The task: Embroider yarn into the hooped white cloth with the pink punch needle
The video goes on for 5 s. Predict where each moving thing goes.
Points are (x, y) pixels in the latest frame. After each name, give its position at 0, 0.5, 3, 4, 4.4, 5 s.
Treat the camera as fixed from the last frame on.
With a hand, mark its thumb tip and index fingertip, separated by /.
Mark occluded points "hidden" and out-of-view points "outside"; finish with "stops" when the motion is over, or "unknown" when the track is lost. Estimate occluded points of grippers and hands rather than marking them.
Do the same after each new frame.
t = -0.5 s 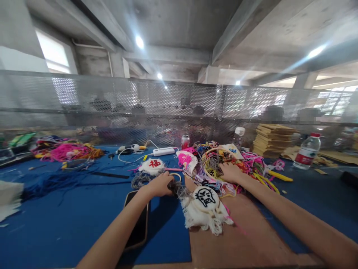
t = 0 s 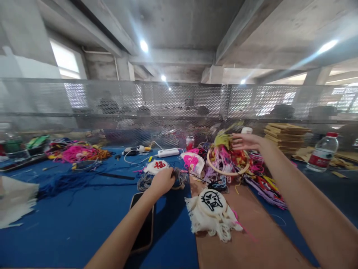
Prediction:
grey yarn bundle: (162, 179) (185, 175) (203, 192) (192, 191) (172, 180) (195, 183)
multicolored yarn tangle with wooden hoop: (227, 155) (229, 163) stops
left hand: (173, 177)/(175, 177) (176, 166)/(181, 163) (144, 152)/(142, 153) (173, 164)/(175, 165) (137, 156)/(135, 153) (182, 178)/(185, 173)
right hand: (232, 135)/(231, 138) (199, 185)/(188, 172) (280, 151)/(295, 143) (231, 163)/(233, 159) (275, 151)/(278, 157) (217, 182)/(210, 174)

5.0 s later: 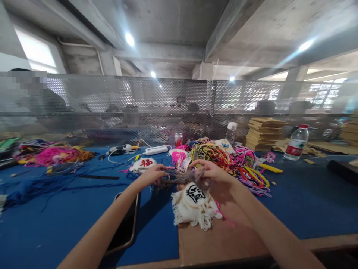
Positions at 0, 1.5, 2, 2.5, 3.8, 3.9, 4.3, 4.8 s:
grey yarn bundle: (178, 178) (208, 165) (186, 170) hidden (172, 169) (172, 169) (168, 169) (174, 164)
left hand: (166, 174)/(170, 169) (113, 153)/(115, 155) (104, 153)/(116, 153) unknown
right hand: (198, 175)/(192, 168) (264, 148)/(263, 151) (184, 146)/(185, 151) unknown

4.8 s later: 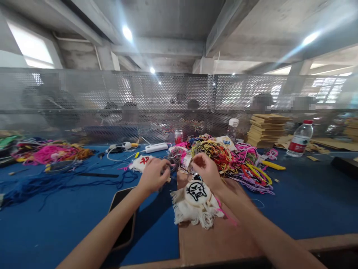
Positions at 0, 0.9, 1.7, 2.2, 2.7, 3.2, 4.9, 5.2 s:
grey yarn bundle: (173, 161) (172, 165) (165, 167) (169, 163) (169, 163) (170, 163) (173, 160) (170, 169)
left hand: (170, 169)/(171, 167) (167, 160)/(169, 164) (141, 156)/(142, 157) (118, 154)/(117, 154) unknown
right hand: (193, 163)/(193, 160) (195, 168)/(192, 159) (231, 145)/(231, 146) (268, 145)/(271, 146) unknown

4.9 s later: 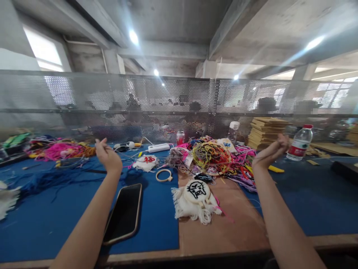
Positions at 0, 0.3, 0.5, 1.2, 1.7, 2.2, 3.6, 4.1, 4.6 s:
grey yarn bundle: (175, 159) (172, 168) (172, 168) (178, 165) (200, 158) (194, 163) (178, 163) (127, 159) (151, 162)
left hand: (107, 147)/(109, 139) (145, 156)/(150, 154) (154, 162)/(159, 163) (158, 166)/(157, 167) (129, 157)/(129, 153) (129, 149)/(128, 148) (166, 159)/(165, 161) (117, 154)/(119, 151) (153, 156)/(152, 156)
right hand: (281, 144)/(277, 135) (229, 145)/(230, 134) (199, 163)/(195, 150) (200, 160)/(199, 163) (254, 144)/(253, 149) (261, 141)/(257, 141) (196, 162)/(191, 160) (205, 158)/(200, 156) (189, 170)/(187, 159)

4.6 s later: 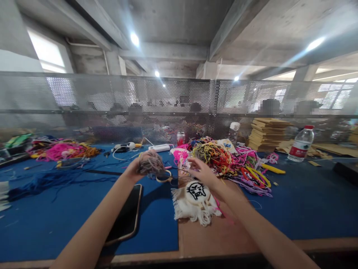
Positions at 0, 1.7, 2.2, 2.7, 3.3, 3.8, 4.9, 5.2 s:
grey yarn bundle: (151, 163) (158, 170) (154, 168) (156, 169) (156, 168) (156, 165) (177, 171) (167, 168)
left hand: (153, 156)/(152, 156) (141, 160)/(143, 156) (148, 161)/(149, 156) (155, 153)/(156, 152) (145, 157)/(143, 151) (151, 160)/(153, 151) (168, 166)/(169, 169) (152, 162)/(152, 161)
right hand: (189, 171)/(187, 160) (223, 144)/(220, 148) (222, 145)/(222, 157) (186, 177)/(181, 169) (178, 169)/(177, 171) (179, 182)/(175, 173) (196, 155)/(197, 154) (219, 145)/(220, 144)

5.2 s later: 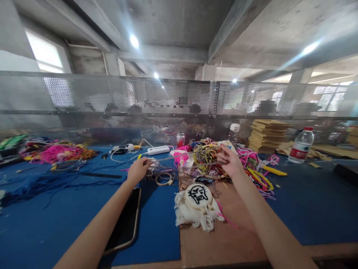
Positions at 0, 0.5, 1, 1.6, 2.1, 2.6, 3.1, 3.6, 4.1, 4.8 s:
grey yarn bundle: (168, 170) (158, 168) (146, 164) (169, 169) (139, 176) (140, 176) (147, 174) (146, 174) (145, 176) (158, 177)
left hand: (151, 164)/(151, 163) (152, 161)/(151, 160) (137, 155)/(143, 150) (143, 168)/(140, 164) (185, 188)/(190, 181) (156, 154)/(156, 157) (137, 157)/(137, 157) (133, 156)/(132, 157) (141, 159)/(141, 152) (166, 159)/(169, 162)
right hand: (221, 146)/(222, 146) (244, 144)/(248, 143) (231, 145)/(235, 142) (222, 147)/(222, 145) (195, 156)/(185, 170) (211, 151)/(211, 153) (234, 146)/(233, 147) (252, 144)/(247, 148) (248, 139)/(235, 145) (206, 150)/(206, 161)

